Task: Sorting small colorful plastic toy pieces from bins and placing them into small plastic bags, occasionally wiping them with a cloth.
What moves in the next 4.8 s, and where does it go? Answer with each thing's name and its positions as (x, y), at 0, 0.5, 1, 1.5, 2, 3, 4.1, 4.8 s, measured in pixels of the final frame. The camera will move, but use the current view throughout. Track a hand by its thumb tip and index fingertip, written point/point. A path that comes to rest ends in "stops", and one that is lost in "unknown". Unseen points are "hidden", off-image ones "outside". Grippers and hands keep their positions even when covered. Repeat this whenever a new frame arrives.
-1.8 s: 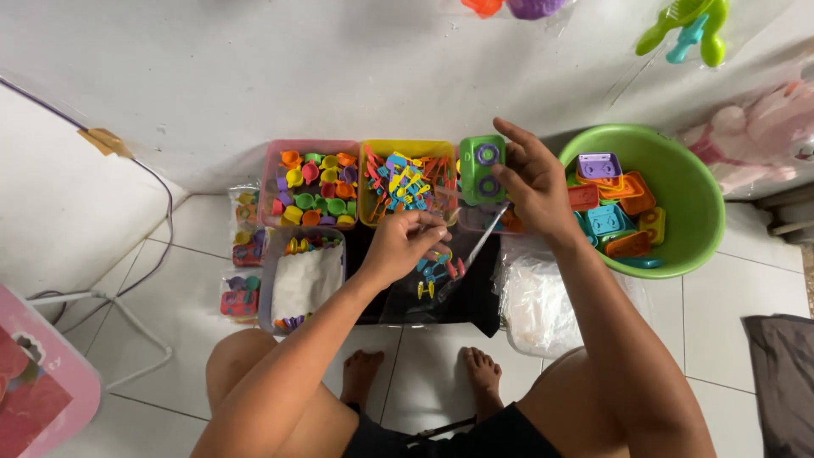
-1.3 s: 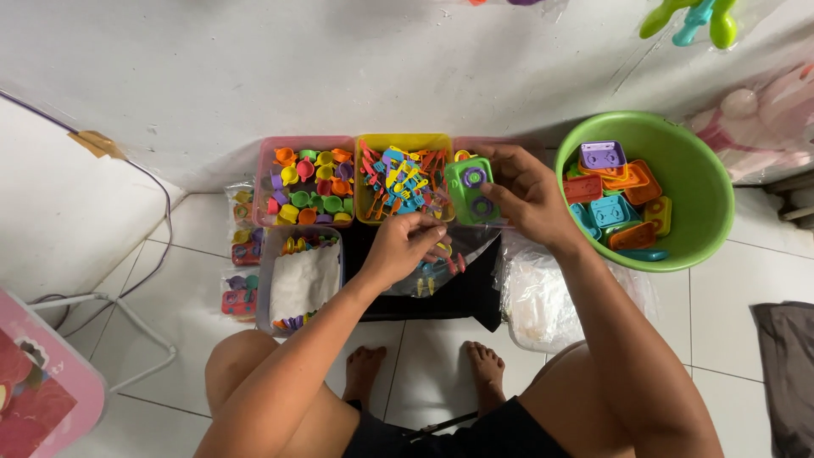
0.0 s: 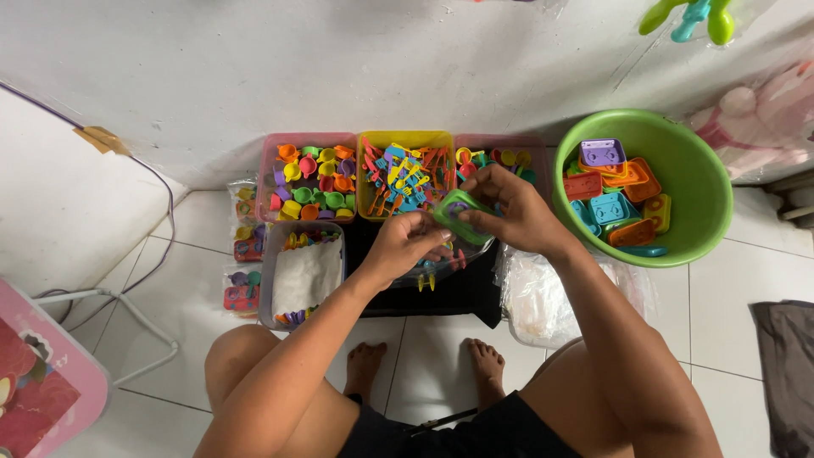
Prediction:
green toy stove: (463, 218) (457, 226) (452, 228) (442, 219) (431, 223) (438, 228) (433, 232) (442, 226)
clear plastic bag: (448, 249) (452, 242) (454, 236) (444, 225) (432, 226) (436, 218) (433, 220) (446, 213)
left hand: (447, 234)/(447, 233) (448, 235)/(446, 231) (450, 235)/(445, 231) (435, 226)/(431, 217) (425, 219)/(425, 205) (422, 215)/(424, 207) (419, 217)/(423, 211) (442, 253)/(432, 210)
right hand: (460, 217)/(459, 186) (462, 215)/(459, 210) (461, 219)/(465, 182) (472, 205)/(473, 204) (455, 217)/(459, 213) (454, 214)/(457, 216) (444, 224)/(447, 221) (456, 219)/(462, 215)

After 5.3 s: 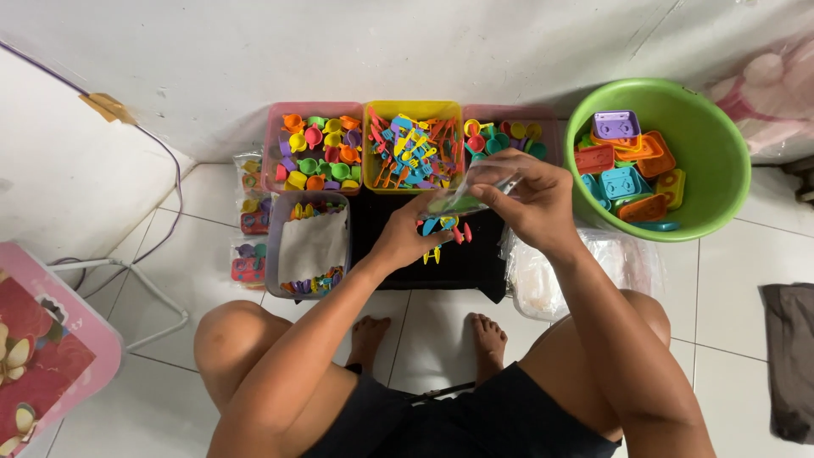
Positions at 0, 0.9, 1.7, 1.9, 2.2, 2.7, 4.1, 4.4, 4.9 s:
green toy stove: (458, 202) (460, 208) (423, 210) (408, 210) (399, 209) (412, 206) (382, 205) (382, 208) hidden
clear plastic bag: (471, 188) (460, 194) (429, 169) (413, 166) (400, 167) (411, 167) (395, 164) (401, 164) (421, 164)
pair of small yellow toy utensils: (431, 256) (431, 256) (431, 256) (431, 256) (431, 256) (431, 256) (431, 256) (422, 262) (443, 209)
left hand: (455, 236)/(447, 191) (455, 226)/(443, 182) (399, 174)/(401, 167) (383, 175)/(385, 167) (376, 172)/(380, 163) (376, 163)/(381, 155) (372, 166)/(372, 161) (376, 165)/(378, 160) (405, 181)/(401, 180)
right hand: (467, 188)/(474, 180) (462, 194)/(466, 193) (458, 262)/(468, 250) (480, 349)/(477, 337) (488, 344)/(496, 341) (423, 235)/(427, 193) (423, 264)/(422, 250) (424, 269)/(418, 251) (459, 195)/(449, 182)

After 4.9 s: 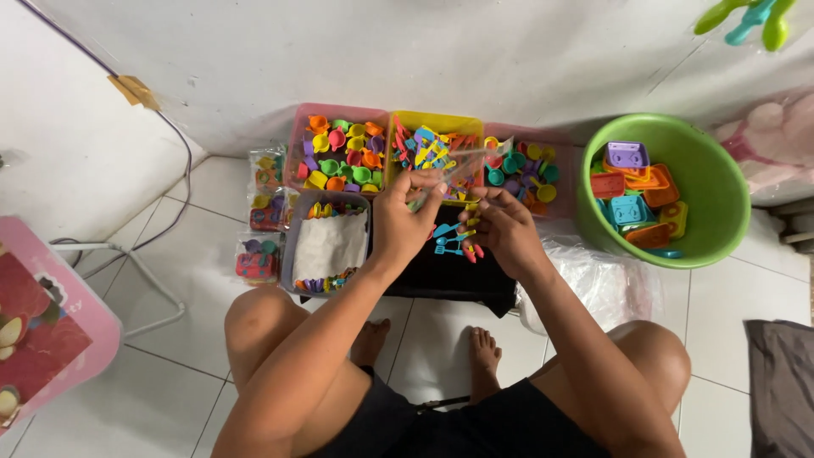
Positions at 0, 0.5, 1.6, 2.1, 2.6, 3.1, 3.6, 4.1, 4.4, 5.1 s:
clear plastic bag: (454, 172) (473, 183) (472, 185) (473, 179) (474, 182) (478, 186) (477, 181) (483, 177) (486, 182) (478, 184)
pair of small yellow toy utensils: (471, 216) (482, 211) (538, 184) (546, 148) (491, 148) (490, 159) (488, 154) (490, 157) (495, 160) hidden
left hand: (443, 186)/(437, 185) (467, 210)/(457, 212) (472, 190)/(465, 187) (462, 181)/(457, 179) (469, 185)/(465, 184) (469, 186)/(465, 178) (465, 186)/(465, 175) (465, 187)/(470, 175) (467, 195)/(471, 184) (464, 193)/(468, 177)
right hand: (485, 205)/(476, 192) (452, 228)/(470, 197) (538, 179)/(537, 169) (540, 152)/(554, 135) (497, 148)/(506, 145) (493, 156)/(502, 149) (497, 151)/(503, 147) (496, 155)/(500, 149) (504, 153)/(502, 151) (503, 160)/(507, 118)

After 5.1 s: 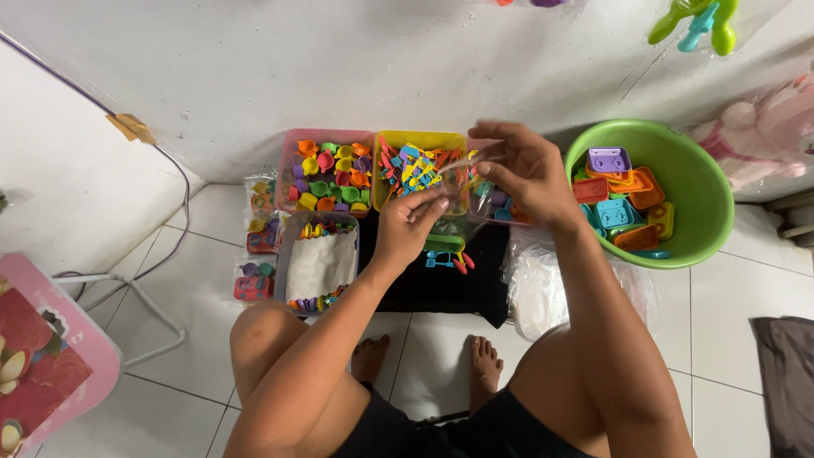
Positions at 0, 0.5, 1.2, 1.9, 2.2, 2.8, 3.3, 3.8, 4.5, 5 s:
green toy stove: (444, 242) (461, 227) (470, 235) (461, 220) (458, 222) (455, 226) (450, 218) (453, 214) (452, 217) (445, 218)
clear plastic bag: (458, 193) (456, 193) (481, 202) (455, 142) (434, 134) (452, 142) (454, 161) (461, 148) (451, 143) (447, 159)
left hand: (446, 202)/(449, 188) (473, 225)/(456, 169) (463, 226)/(462, 218) (455, 216)/(454, 199) (449, 214)/(446, 208) (448, 213)/(450, 206) (445, 210)/(451, 198) (444, 205)/(453, 196) (440, 205)/(445, 195) (436, 197)/(439, 195)
right hand: (478, 169)/(479, 131) (477, 174)/(481, 167) (505, 159)/(502, 152) (471, 205)/(473, 205) (467, 194)/(469, 206) (469, 185)/(465, 199) (464, 190)/(470, 197) (462, 187)/(468, 194) (462, 184)/(462, 186) (453, 207)/(460, 199)

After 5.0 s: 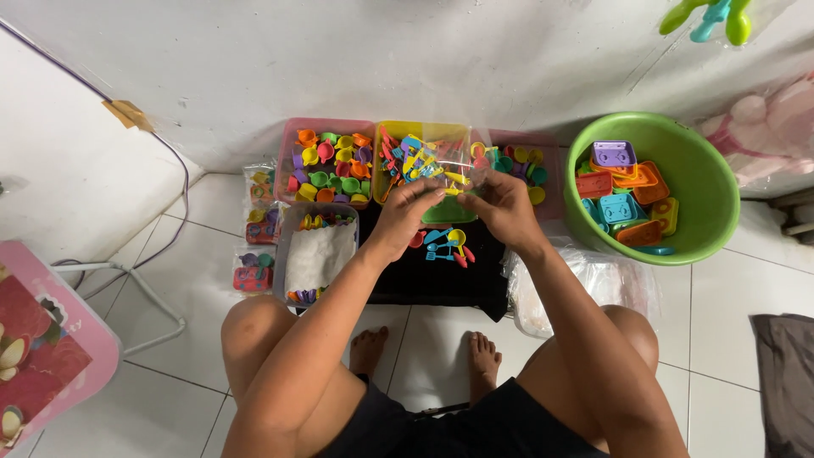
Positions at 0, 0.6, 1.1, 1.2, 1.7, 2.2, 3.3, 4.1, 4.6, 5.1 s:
clear plastic bag: (452, 150) (449, 157) (458, 128) (462, 125) (435, 150) (432, 168) stops
left hand: (439, 190)/(443, 188) (439, 184)/(438, 188) (444, 190)/(446, 198) (446, 192)/(449, 197) (430, 170)/(440, 178) (434, 176)/(436, 174) (446, 190)/(439, 183) (438, 182)/(435, 172) (434, 186)/(431, 178) (442, 182)/(437, 169)
right hand: (457, 200)/(464, 192) (461, 192)/(461, 181) (467, 189)/(467, 186) (467, 183)/(467, 185) (464, 193)/(464, 179) stops

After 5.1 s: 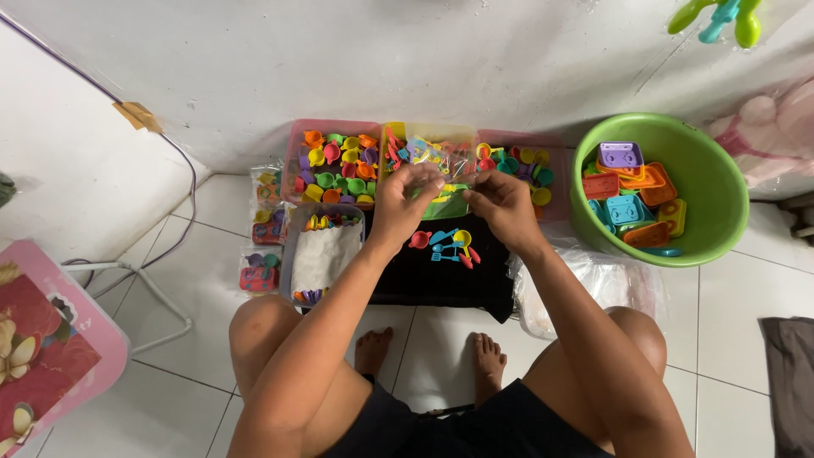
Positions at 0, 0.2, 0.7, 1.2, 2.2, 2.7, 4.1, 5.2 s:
green toy stove: (444, 207) (445, 206) (443, 202) (443, 205) (402, 207) (398, 210) (419, 214) (433, 236)
clear plastic bag: (440, 165) (445, 166) (443, 165) (443, 169) (411, 160) (401, 159) (431, 172) (457, 196)
pair of small yellow toy utensils: (448, 192) (449, 192) (446, 189) (438, 204) (399, 213) (397, 215) hidden hidden
pair of small red toy utensils: (469, 257) (469, 257) (469, 257) (469, 257) (468, 258) (469, 257) (488, 207) (461, 155)
left hand: (444, 183)/(439, 170) (445, 181)/(447, 181) (437, 178)/(440, 177) (444, 191)/(441, 175) (403, 155)/(411, 147) (394, 153)/(403, 146) (426, 164)/(435, 156) (465, 187)/(470, 189)
right hand: (462, 195)/(466, 185) (464, 190)/(468, 184) (468, 192)/(469, 177) (466, 196)/(466, 182) (461, 242)/(463, 238) (456, 242)/(456, 236) (483, 205)/(489, 194) (470, 162)/(464, 145)

